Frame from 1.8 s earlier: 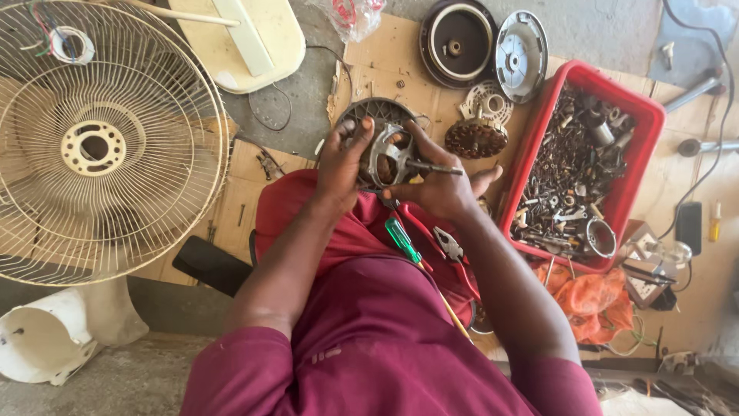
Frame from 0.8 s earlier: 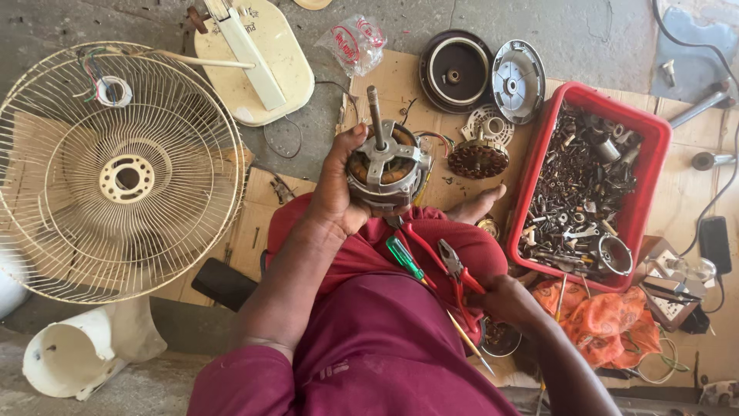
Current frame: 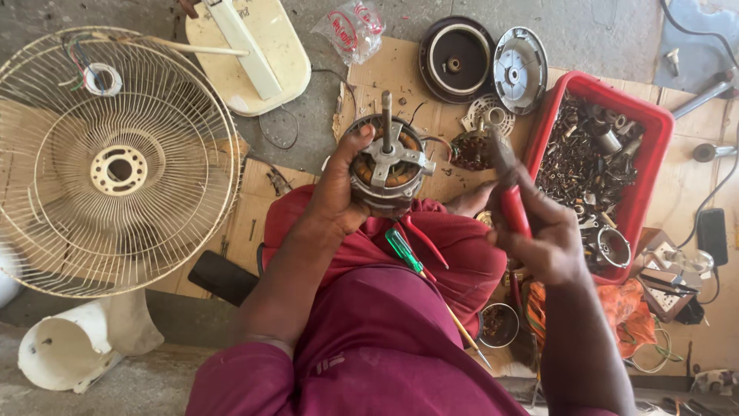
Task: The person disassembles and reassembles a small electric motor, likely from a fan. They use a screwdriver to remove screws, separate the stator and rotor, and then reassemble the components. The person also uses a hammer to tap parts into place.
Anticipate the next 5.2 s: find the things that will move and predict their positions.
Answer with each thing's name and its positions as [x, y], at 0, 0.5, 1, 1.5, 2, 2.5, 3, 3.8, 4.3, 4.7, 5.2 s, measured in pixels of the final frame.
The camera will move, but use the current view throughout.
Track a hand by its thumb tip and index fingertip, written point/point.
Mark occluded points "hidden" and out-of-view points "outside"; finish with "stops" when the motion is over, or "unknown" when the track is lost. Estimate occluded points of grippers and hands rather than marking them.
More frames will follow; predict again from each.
small metal fan motor: [388, 169] [395, 172] [392, 169] [394, 172] [405, 197] [400, 190] [419, 217] [408, 200] [414, 206] [415, 204] [414, 210]
red-handled combination pliers: [510, 194] [555, 171] [449, 185] [489, 203] [522, 207] [465, 258] stops
left hand: [366, 128]/[396, 133] [374, 134]/[400, 139] [372, 131]/[397, 135] [376, 141]/[402, 145] [392, 175]/[409, 166] [382, 150]/[414, 161] [402, 169]/[435, 197] [390, 156]/[425, 177] [394, 164]/[428, 182] [396, 159]/[431, 184] [402, 170]/[431, 191]
right hand: [484, 248]/[497, 175] [515, 216]/[548, 140] [481, 211]/[488, 177] [468, 257]/[482, 188] [480, 240]/[483, 181] [488, 268]/[480, 235] [442, 146]/[425, 127] [422, 128]/[415, 111] [426, 147]/[409, 138] [431, 139]/[411, 118] [435, 151]/[419, 146]

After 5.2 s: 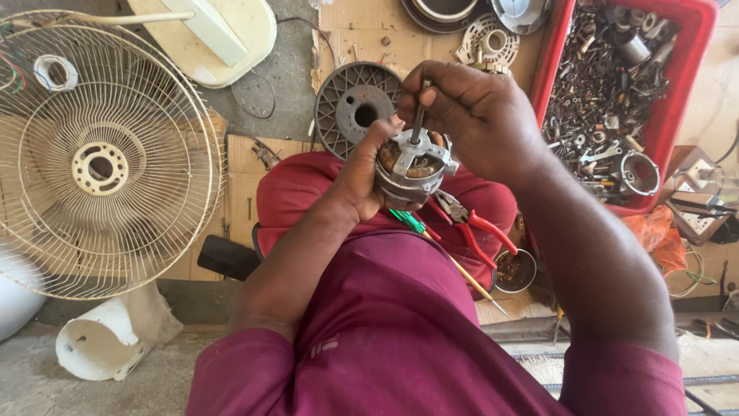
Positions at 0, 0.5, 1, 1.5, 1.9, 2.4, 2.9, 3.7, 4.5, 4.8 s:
small metal fan motor: [412, 166] [412, 142] [381, 143] [382, 144] [386, 145] [403, 176] [426, 220] [427, 223] [410, 219] [412, 198]
red-handled combination pliers: [468, 221] [468, 221] [470, 218] [519, 148] [522, 143] [501, 234] hidden hidden hidden [499, 253]
left hand: [394, 120]/[433, 139] [389, 104]/[419, 114] [380, 143]/[364, 98] [394, 149]/[379, 94] [392, 148]/[383, 104] [393, 151]/[410, 138] [400, 177]/[415, 171] [407, 171]/[424, 162] [398, 166]/[417, 168] [398, 156]/[417, 146]
right hand: [423, 94]/[405, 90] [439, 75]/[426, 55] [477, 248]/[490, 209] [506, 173]/[523, 157] [485, 173]/[507, 166] [498, 258]/[507, 221] [460, 205]/[446, 180] [452, 197]/[432, 163] [429, 192]/[418, 171] [440, 169]/[435, 142]

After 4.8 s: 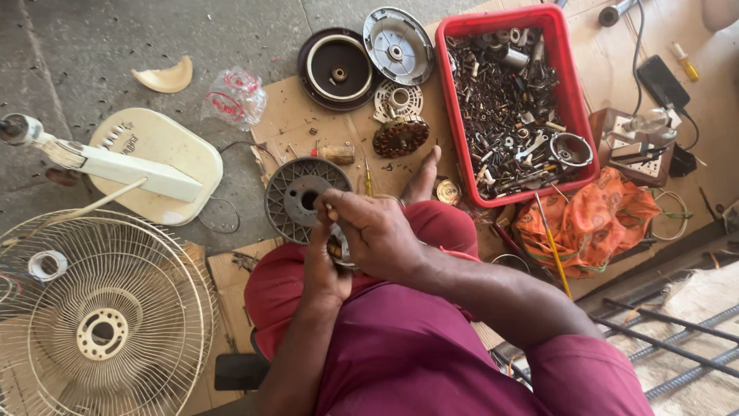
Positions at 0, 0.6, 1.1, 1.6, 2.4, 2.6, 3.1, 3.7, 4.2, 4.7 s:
small metal fan motor: [342, 246] [345, 209] [363, 222] [395, 224] [321, 198] [333, 199] [345, 212] [345, 221] [345, 223] [347, 230]
red-handled combination pliers: [460, 254] [460, 254] hidden hidden [429, 247] [437, 235] [397, 219] [351, 219] [350, 229] [377, 209]
left hand: [322, 218]/[337, 202] [315, 223]/[332, 202] [349, 306]/[290, 197] [410, 296]/[350, 176] [313, 195]/[315, 174] [358, 211]/[308, 181] [370, 233]/[306, 178] [369, 244]/[324, 208] [365, 248]/[314, 201] [362, 250]/[310, 198]
right hand: [339, 216]/[323, 199] [349, 222]/[351, 168] [400, 166]/[340, 187] [364, 214]/[367, 172] [449, 265]/[446, 216] [456, 252]/[455, 213] [436, 240]/[410, 203] [412, 221]/[384, 203] [411, 230]/[371, 210] [430, 214]/[407, 184]

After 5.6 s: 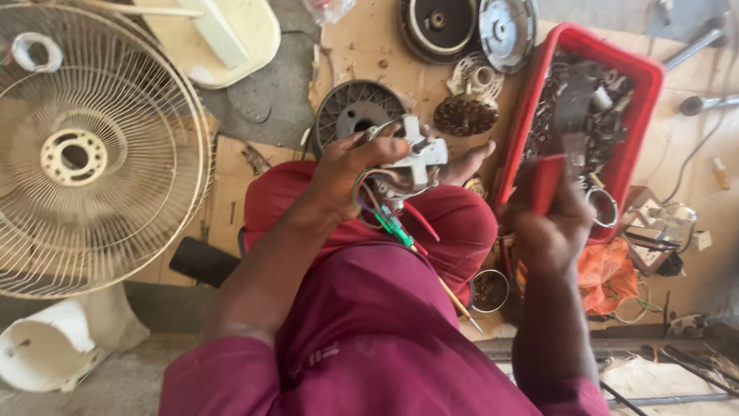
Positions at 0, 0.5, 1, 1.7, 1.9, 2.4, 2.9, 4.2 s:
small metal fan motor: [402, 162] [394, 150] [446, 171] [415, 125] [400, 115] [416, 177] [411, 194] [426, 215]
red-handled combination pliers: [551, 173] [478, 226] [479, 246] [480, 278] stops
left hand: [395, 145]/[412, 141] [368, 111]/[406, 118] [427, 138]/[455, 142] [363, 86]/[422, 89] [340, 82]/[398, 76] [376, 119]/[438, 133] [380, 138]/[427, 166] [438, 238]/[432, 168]
right hand: [489, 220]/[500, 179] [476, 267]/[484, 221] [430, 228]/[416, 221] [423, 200]/[411, 184] [427, 185]/[417, 187] [429, 227]/[415, 224] [420, 241]/[406, 240] [485, 184]/[410, 185]

